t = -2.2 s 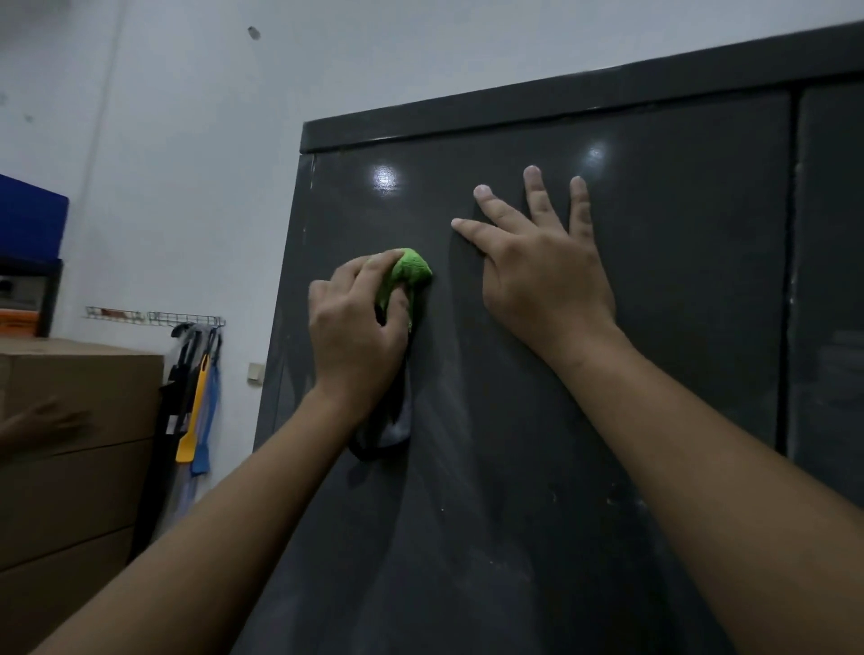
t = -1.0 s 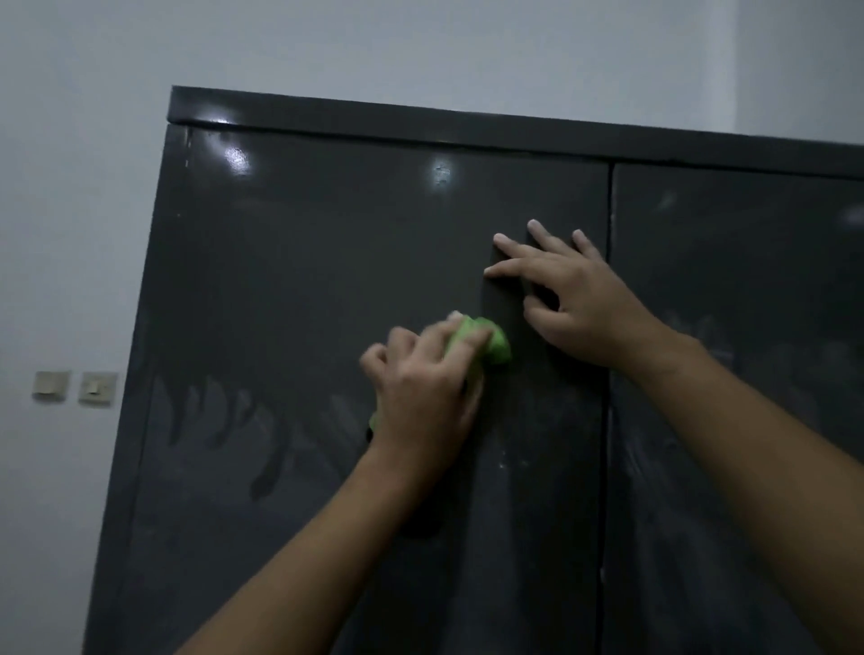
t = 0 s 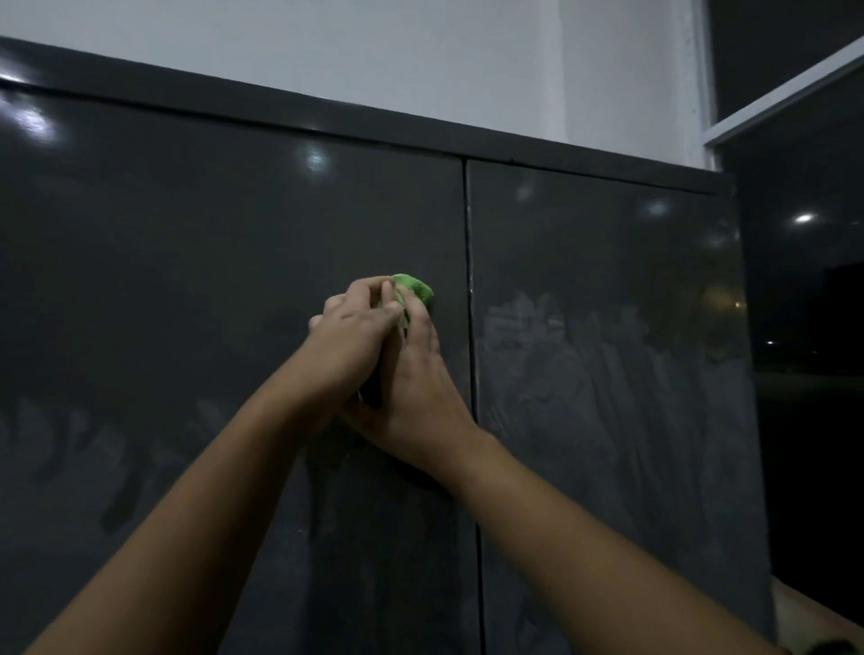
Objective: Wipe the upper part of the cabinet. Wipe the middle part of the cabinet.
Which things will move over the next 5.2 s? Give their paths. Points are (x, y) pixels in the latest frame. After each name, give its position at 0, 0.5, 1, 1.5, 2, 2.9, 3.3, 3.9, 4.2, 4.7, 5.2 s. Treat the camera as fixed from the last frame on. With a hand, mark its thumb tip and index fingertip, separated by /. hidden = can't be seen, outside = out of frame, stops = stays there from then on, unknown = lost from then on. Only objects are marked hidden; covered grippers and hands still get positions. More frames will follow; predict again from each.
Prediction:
green and grey cleaning cloth: (410, 294) (486, 309) (580, 303) (637, 267) (620, 378) (609, 341) (639, 376) (638, 420) (663, 315) (730, 224) (741, 301)
left hand: (395, 295)/(405, 281) (421, 337)/(423, 296) (468, 363)/(475, 302) (517, 334)/(545, 287) (559, 323)/(559, 282) (555, 325)/(548, 290) (563, 324)/(555, 277) (570, 328)/(557, 278) (618, 297)/(602, 266) (657, 292)/(640, 262) (663, 293)/(638, 259)
right hand: (336, 392)/(385, 284) (493, 342)/(475, 304) (571, 330)/(572, 295) (646, 293)/(624, 254) (626, 386)/(609, 369) (622, 348)/(598, 323) (640, 383)/(625, 363) (644, 430)/(624, 414) (685, 335)/(653, 308) (751, 246)/(719, 211) (761, 306)/(728, 294)

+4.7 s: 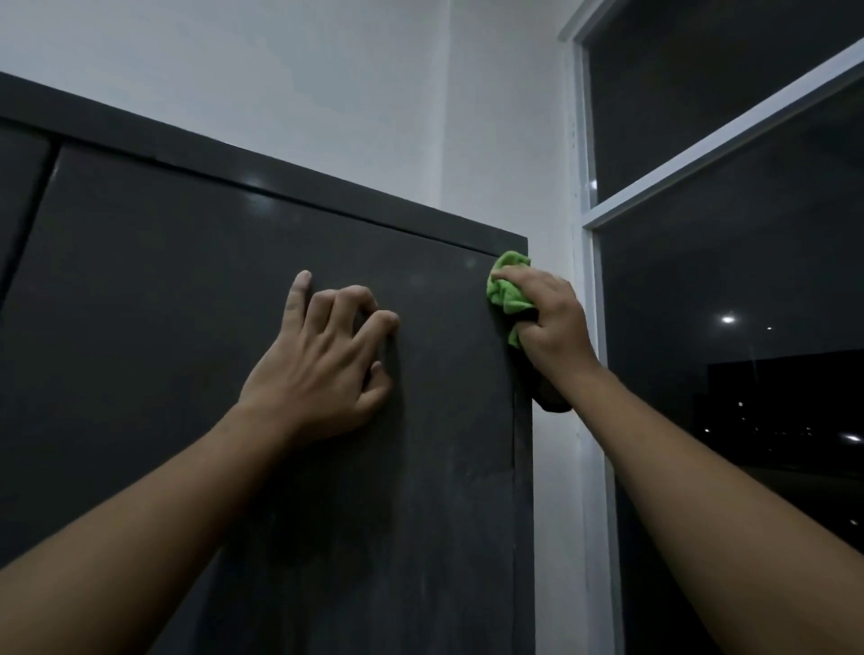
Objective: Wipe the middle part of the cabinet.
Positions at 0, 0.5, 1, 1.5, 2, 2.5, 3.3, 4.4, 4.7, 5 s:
green and grey cleaning cloth: (510, 292) (513, 393) (403, 431) (471, 345) (447, 476) (404, 533) (517, 562) (455, 538) (489, 444) (365, 536)
left hand: (379, 368)/(376, 325) (386, 370)/(373, 321) (371, 355)/(371, 317) (364, 343)/(370, 320) (370, 341)/(365, 314) (371, 339)/(363, 314) (375, 344)/(364, 315) (373, 342)/(363, 312) (364, 344)/(362, 314) (363, 351)/(367, 319)
right hand: (533, 322)/(499, 274) (538, 402)/(496, 381) (405, 442)/(392, 432) (479, 385)/(456, 331) (456, 490)/(438, 459) (396, 555)/(395, 500) (520, 596)/(498, 544) (455, 563)/(441, 518) (474, 453)/(479, 416) (365, 575)/(348, 534)

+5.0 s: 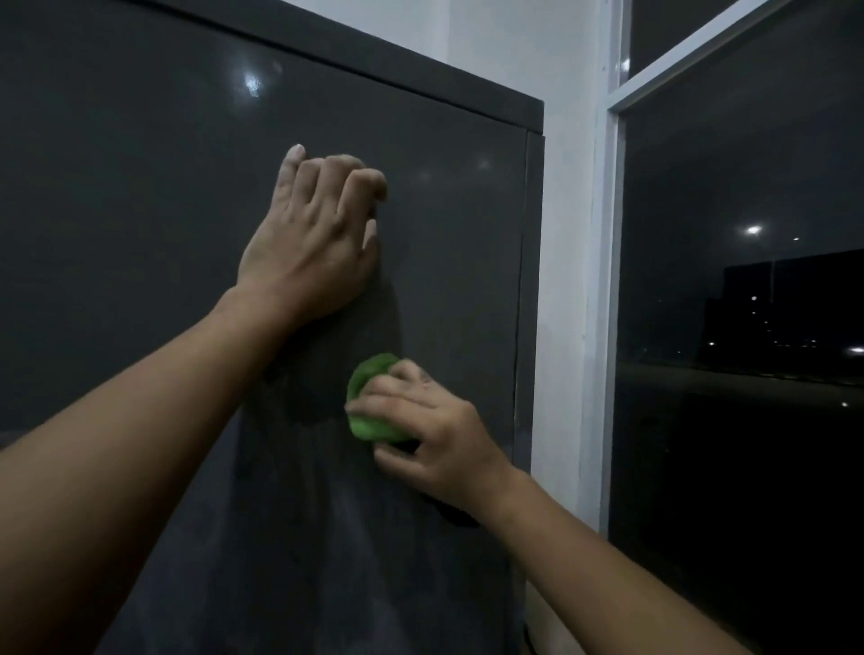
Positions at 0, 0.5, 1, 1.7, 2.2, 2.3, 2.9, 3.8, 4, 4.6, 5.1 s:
green and grey cleaning cloth: (377, 402) (371, 288) (244, 392) (296, 338) (434, 310) (454, 338) (514, 419) (467, 422) (431, 426) (341, 387) (332, 439)
left hand: (365, 228)/(367, 193) (229, 269)/(273, 248) (234, 363)/(237, 352) (304, 363)/(272, 284) (463, 358)/(432, 281) (470, 391)/(456, 313) (504, 443)/(516, 400) (441, 445)/(468, 411) (417, 452)/(437, 413) (305, 413)/(334, 372) (300, 461)/(331, 427)
right hand: (378, 434)/(360, 400) (359, 322)/(353, 273) (259, 408)/(243, 370) (456, 289)/(431, 248) (499, 309)/(492, 272) (499, 308)/(505, 271) (536, 344)/(519, 318) (521, 376)/(531, 324) (478, 385)/(456, 343) (437, 385)/(417, 339) (424, 385)/(399, 344)

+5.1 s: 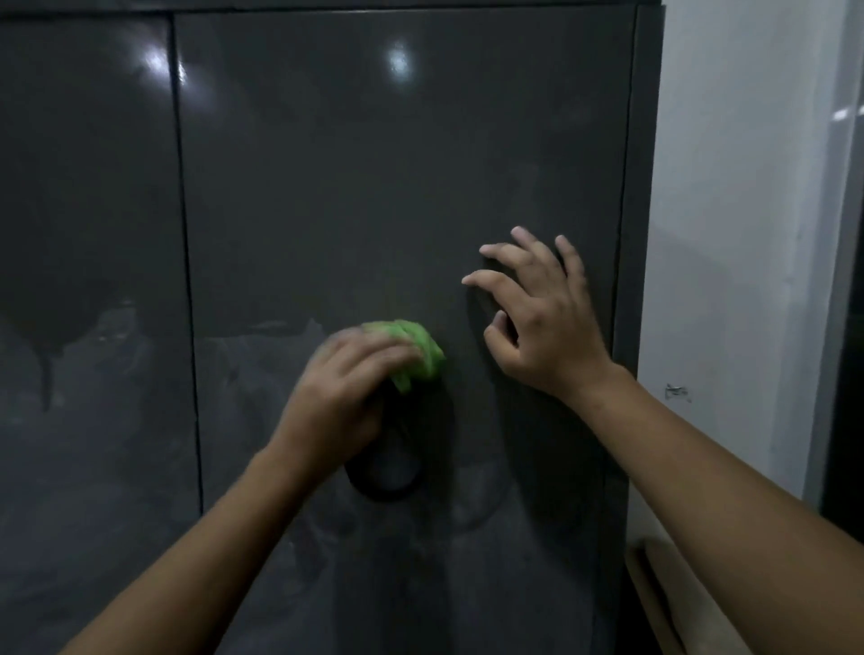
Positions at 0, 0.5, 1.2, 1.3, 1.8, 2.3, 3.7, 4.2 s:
green and grey cleaning cloth: (409, 359) (309, 321) (341, 332) (363, 372) (283, 348) (236, 409) (98, 367) (100, 336)
left hand: (383, 374)/(408, 349) (302, 346)/(311, 309) (325, 356)/(346, 323) (351, 402)/(378, 369) (256, 369)/(289, 345) (215, 431)/(233, 397) (73, 384)/(98, 343) (64, 319)/(70, 308)
right hand: (499, 316)/(474, 278) (387, 281)/(361, 245) (408, 283)/(373, 255) (409, 283)/(373, 255) (395, 304)/(367, 266) (285, 324)/(255, 297) (154, 343)/(140, 307) (107, 397)/(137, 297)

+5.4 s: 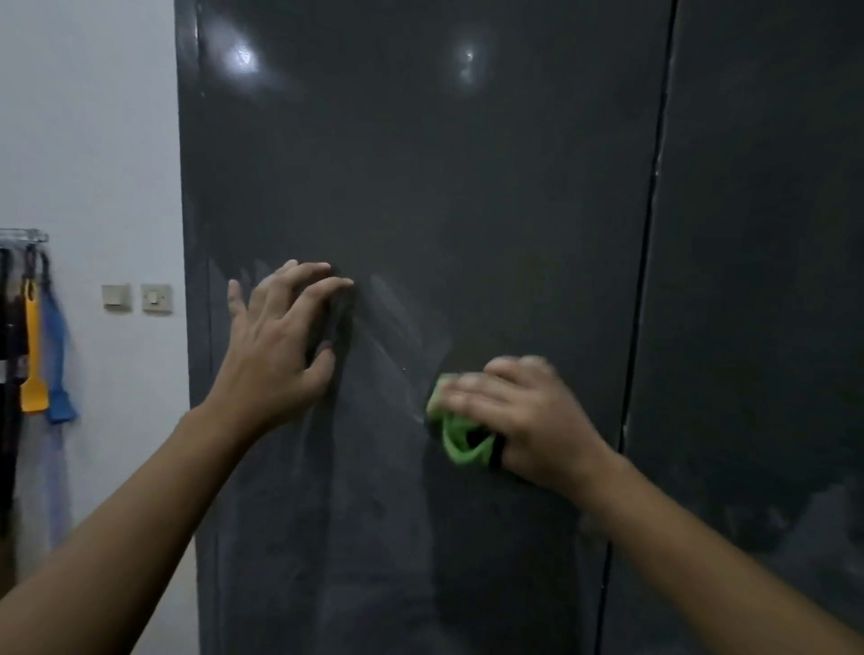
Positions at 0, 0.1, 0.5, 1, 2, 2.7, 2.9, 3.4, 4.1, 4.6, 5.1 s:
green and grey cleaning cloth: (463, 425) (485, 354) (378, 413) (304, 330) (224, 368) (186, 334) (203, 407) (237, 389) (213, 457) (222, 399) (278, 388)
left hand: (328, 348)/(344, 282) (310, 344)/(324, 274) (300, 348)/(318, 272) (199, 331)/(186, 279) (169, 341)/(193, 321) (147, 368)/(179, 334) (146, 365)/(164, 362) (165, 365)/(189, 354) (163, 383)/(178, 372) (222, 402)/(221, 383) (314, 394)/(276, 365)
right hand: (474, 413)/(441, 390) (488, 342)/(471, 307) (390, 405)/(354, 375) (307, 360)/(309, 270) (228, 348)/(199, 331) (179, 316)/(165, 300) (204, 401)/(175, 381) (242, 376)/(209, 348) (215, 426)/(181, 400) (254, 428)/(242, 374) (496, 337)/(459, 303)

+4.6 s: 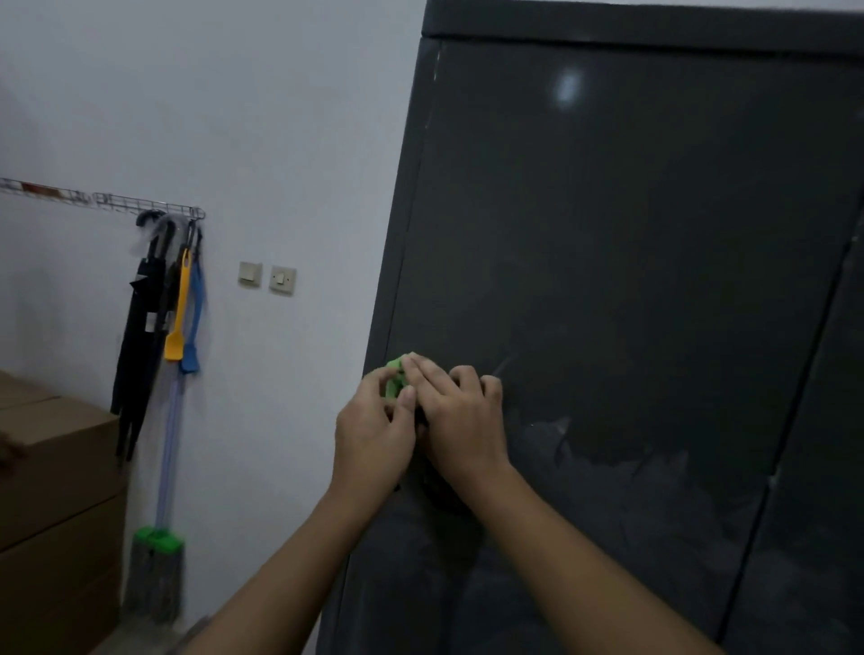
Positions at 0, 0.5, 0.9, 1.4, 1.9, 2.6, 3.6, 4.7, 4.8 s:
green and grey cleaning cloth: (398, 381) (442, 379) (580, 376) (529, 336) (670, 492) (598, 479) (458, 449) (614, 492) (621, 468)
left hand: (408, 384)/(403, 368) (470, 391)/(441, 360) (614, 406)/(597, 366) (551, 343)/(526, 317) (696, 526)/(710, 490) (603, 505)/(629, 474) (477, 462)/(465, 430) (624, 522)/(632, 485) (633, 495)/(632, 459)
right hand: (414, 410)/(410, 362) (659, 368)/(620, 331) (716, 365)/(693, 317) (718, 363)/(699, 314) (715, 362)/(695, 313) (706, 371)/(689, 314) (706, 374)/(694, 333) stops

